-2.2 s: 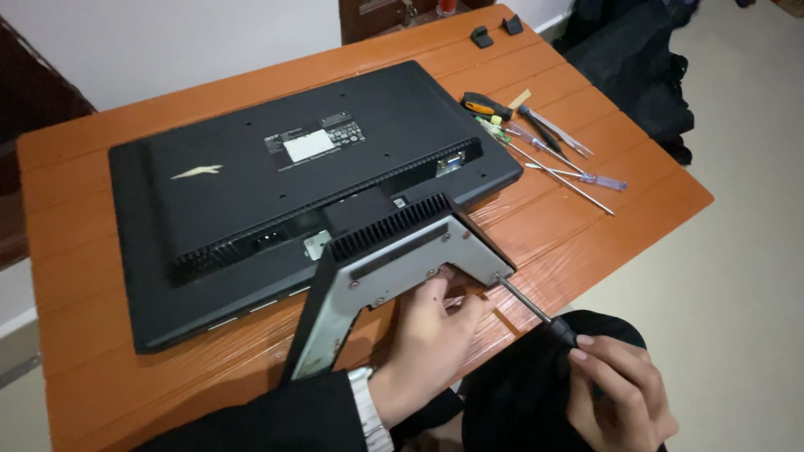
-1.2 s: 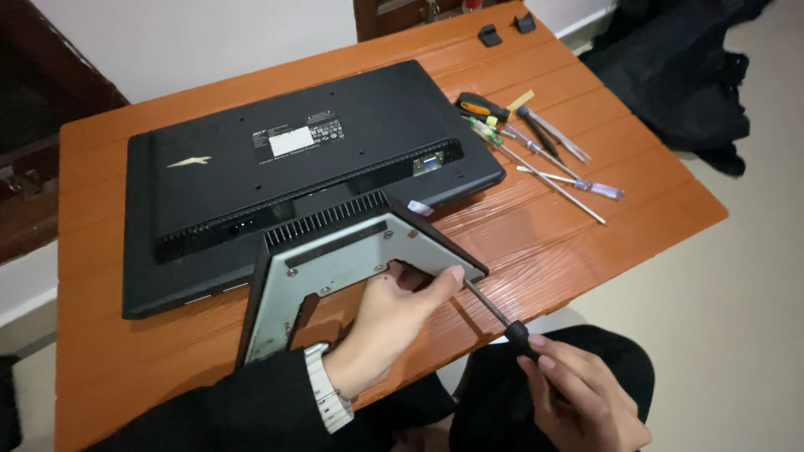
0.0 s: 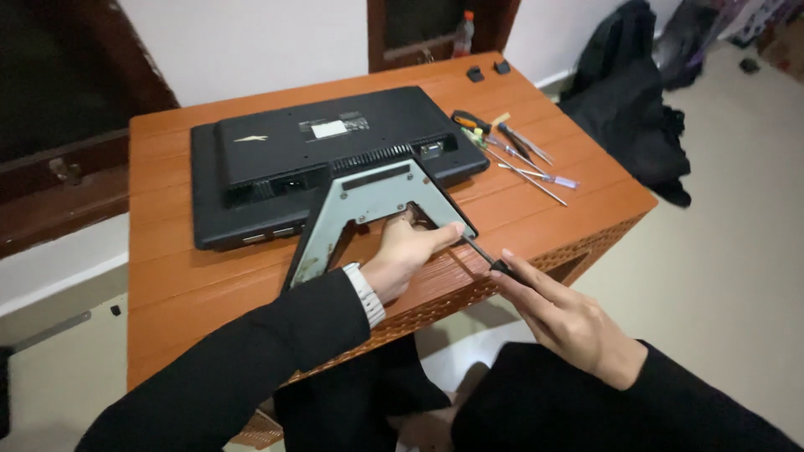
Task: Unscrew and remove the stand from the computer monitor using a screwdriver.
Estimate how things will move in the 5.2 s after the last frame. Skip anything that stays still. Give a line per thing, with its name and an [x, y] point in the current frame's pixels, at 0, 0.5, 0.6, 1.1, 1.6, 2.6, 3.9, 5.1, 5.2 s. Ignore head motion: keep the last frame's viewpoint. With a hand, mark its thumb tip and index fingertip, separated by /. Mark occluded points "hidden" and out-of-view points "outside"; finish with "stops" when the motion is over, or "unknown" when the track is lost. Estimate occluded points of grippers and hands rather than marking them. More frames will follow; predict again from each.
black-handled screwdriver: [499, 266] [522, 281] [543, 266] [524, 178] [498, 170] [490, 222] [593, 136] [625, 167] [628, 161]
black computer monitor with stand: [335, 163] [324, 148] [325, 145] [329, 151] [337, 153] [339, 160] [339, 152] stops
small screw: hidden hidden hidden hidden hidden [472, 229] [577, 156] [609, 171] [606, 167]
left hand: [461, 223]/[447, 212] [457, 215]/[444, 197] [458, 214]/[442, 191] [466, 229]/[458, 210] [470, 234]/[465, 222] [466, 260]/[417, 264] [469, 246]/[442, 250] [470, 240]/[472, 251] [472, 240]/[469, 251]
right hand: [513, 306]/[494, 272] [556, 320]/[518, 291] [565, 309]/[536, 280] [529, 215]/[511, 198] [488, 221]/[482, 187] [486, 248]/[472, 237] [578, 169]/[586, 168] [615, 190]/[611, 180] [618, 185]/[613, 174]

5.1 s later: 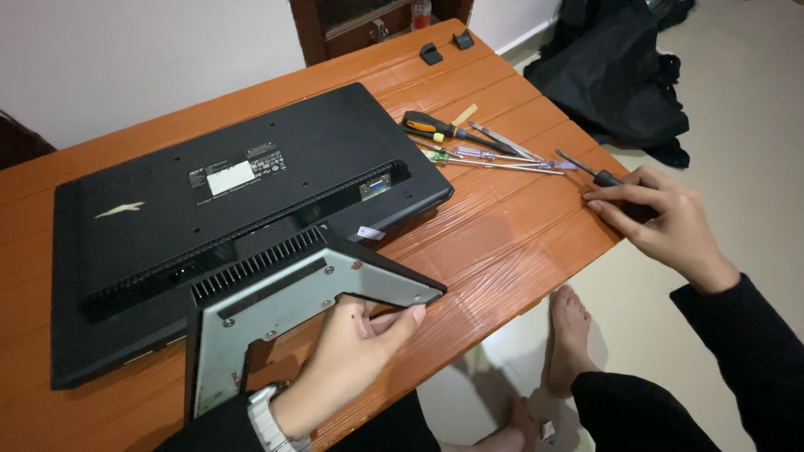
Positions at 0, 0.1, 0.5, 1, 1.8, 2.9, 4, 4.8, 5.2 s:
black-handled screwdriver: [604, 180] [607, 173] [644, 145] [514, 240] [426, 334] [389, 336] [377, 337] [419, 342] [426, 338]
black computer monitor with stand: [249, 226] [251, 226] [254, 223] [249, 201] [250, 196] [251, 199] [255, 196] [279, 196] [281, 198]
left hand: [423, 310]/[429, 316] [425, 310]/[425, 318] [425, 309]/[429, 283] [414, 293]/[393, 299] [354, 282]/[369, 278] [356, 284]/[369, 293] [372, 292]/[376, 287] [399, 315]/[411, 285] [393, 317]/[406, 287]
right hand: [596, 208]/[590, 196] [598, 202]/[591, 189] [623, 172]/[625, 153] [525, 298]/[519, 251] [443, 378]/[448, 343] [391, 365]/[411, 343] [379, 381]/[401, 367] [434, 369]/[432, 371] [431, 365]/[432, 363]

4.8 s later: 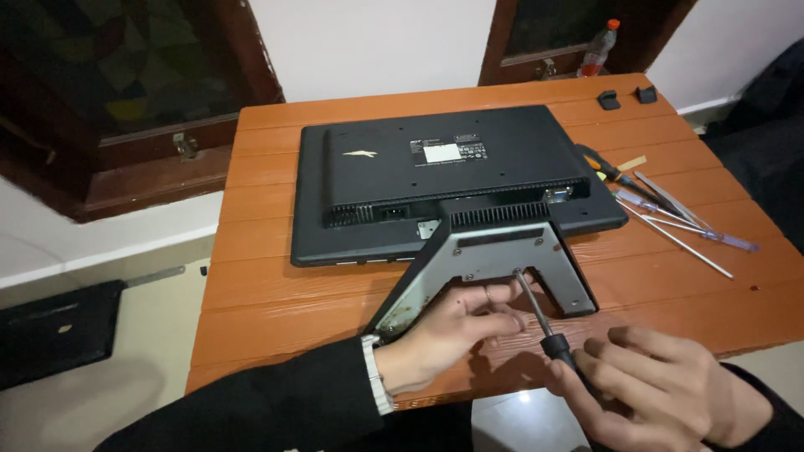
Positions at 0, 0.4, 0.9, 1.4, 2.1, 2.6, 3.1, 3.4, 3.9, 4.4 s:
left hand: [523, 321]/[535, 301] [521, 320]/[532, 301] [523, 313]/[551, 296] [528, 300]/[554, 299] [536, 298]/[552, 307] [529, 290]/[544, 306] [530, 303]/[547, 292] [526, 302]/[538, 298] [527, 318]/[544, 294] [523, 313]/[537, 299]
right hand: [562, 376]/[564, 376] [554, 374]/[565, 369] [568, 377]/[561, 354] [564, 375]/[565, 340] [596, 393]/[574, 332] [574, 416]/[572, 376] [572, 409]/[586, 415] [583, 406]/[570, 393] [587, 391]/[609, 408] [564, 426]/[607, 375]

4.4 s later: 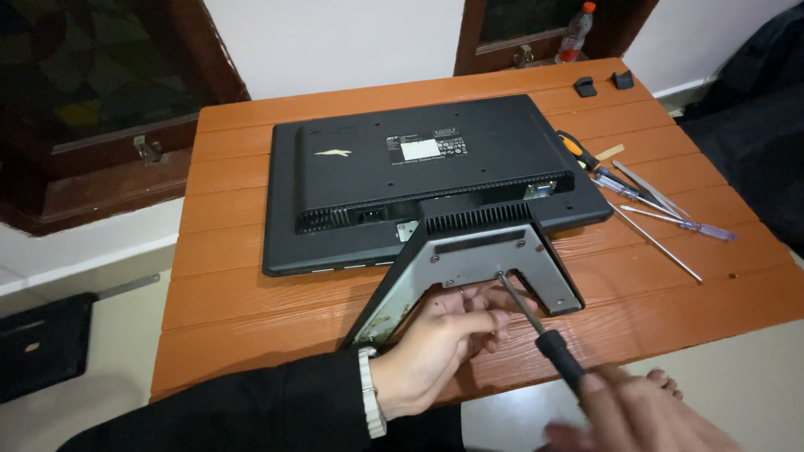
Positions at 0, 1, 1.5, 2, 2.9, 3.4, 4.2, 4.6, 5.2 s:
left hand: [507, 320]/[521, 305] [500, 320]/[512, 286] [500, 319]/[514, 287] [498, 316]/[508, 310] [504, 319]/[511, 308] [504, 318]/[513, 312] [511, 297]/[521, 304] [513, 295]/[521, 308] [522, 304]/[530, 314]
right hand: [552, 429]/[594, 375] [573, 364]/[591, 416] [561, 379]/[581, 403] [564, 421]/[589, 369] [571, 406]/[588, 380] [586, 401]/[604, 410] [585, 398]/[592, 357] [583, 405]/[577, 370] [589, 424]/[599, 366]

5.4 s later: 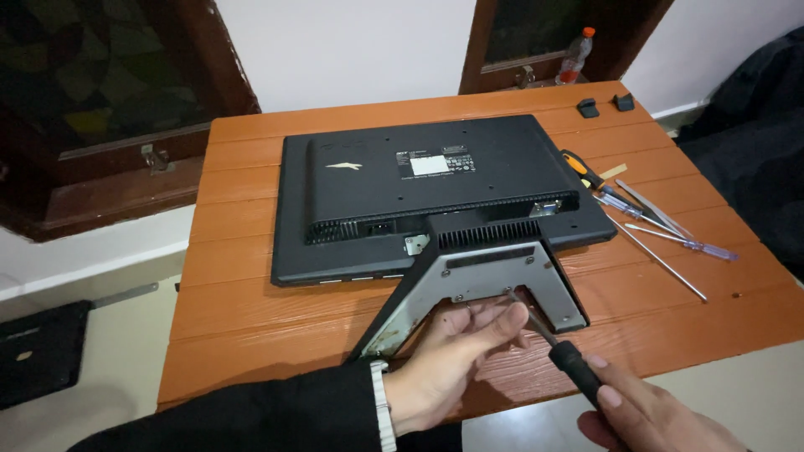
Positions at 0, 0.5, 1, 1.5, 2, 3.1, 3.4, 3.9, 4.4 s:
black-handled screwdriver: [564, 355] [557, 355] [560, 344] [555, 337] [544, 343] [549, 341] [552, 342] [550, 347] [558, 354]
left hand: [521, 313]/[529, 312] [522, 304]/[527, 306] [519, 303]/[524, 302] [521, 288]/[522, 302] [529, 305]/[524, 312] [526, 307]/[527, 308] [527, 304]/[528, 308] [528, 312]/[531, 318] [535, 319]/[535, 324]
right hand: [605, 400]/[593, 360] [583, 405]/[565, 363] [591, 409]/[570, 368] [577, 426]/[588, 383] [562, 394]/[579, 375] [565, 402]/[569, 391] [572, 401]/[572, 384] [583, 398]/[581, 380] [584, 408]/[602, 379]

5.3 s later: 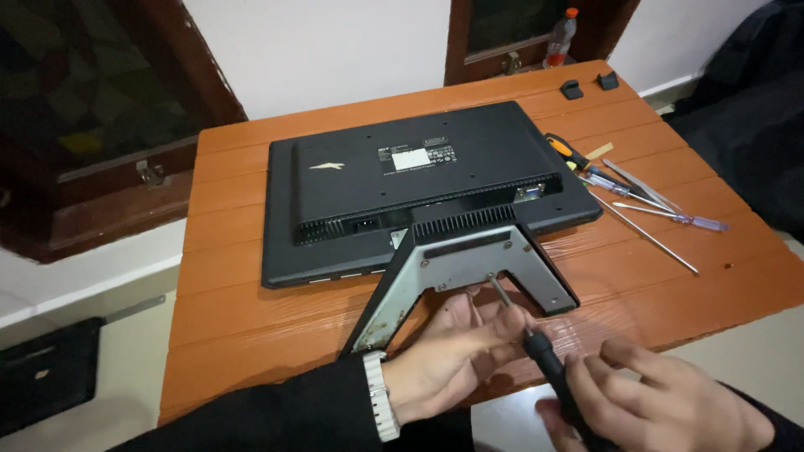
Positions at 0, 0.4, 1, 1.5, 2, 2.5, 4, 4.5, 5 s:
left hand: [519, 315]/[522, 308] [531, 348]/[544, 308] [530, 342]/[533, 308] [527, 342]/[515, 292] [537, 342]/[527, 315] [534, 333]/[543, 327] [542, 332]/[541, 308] [538, 340]/[555, 315] [536, 321]/[538, 296]
right hand: [546, 410]/[555, 371] [547, 417]/[574, 363] [556, 410]/[606, 383] [567, 407]/[587, 383] [585, 413]/[570, 391] [579, 439]/[606, 382] [569, 406]/[590, 365] [577, 389]/[587, 363] [587, 398]/[561, 386]

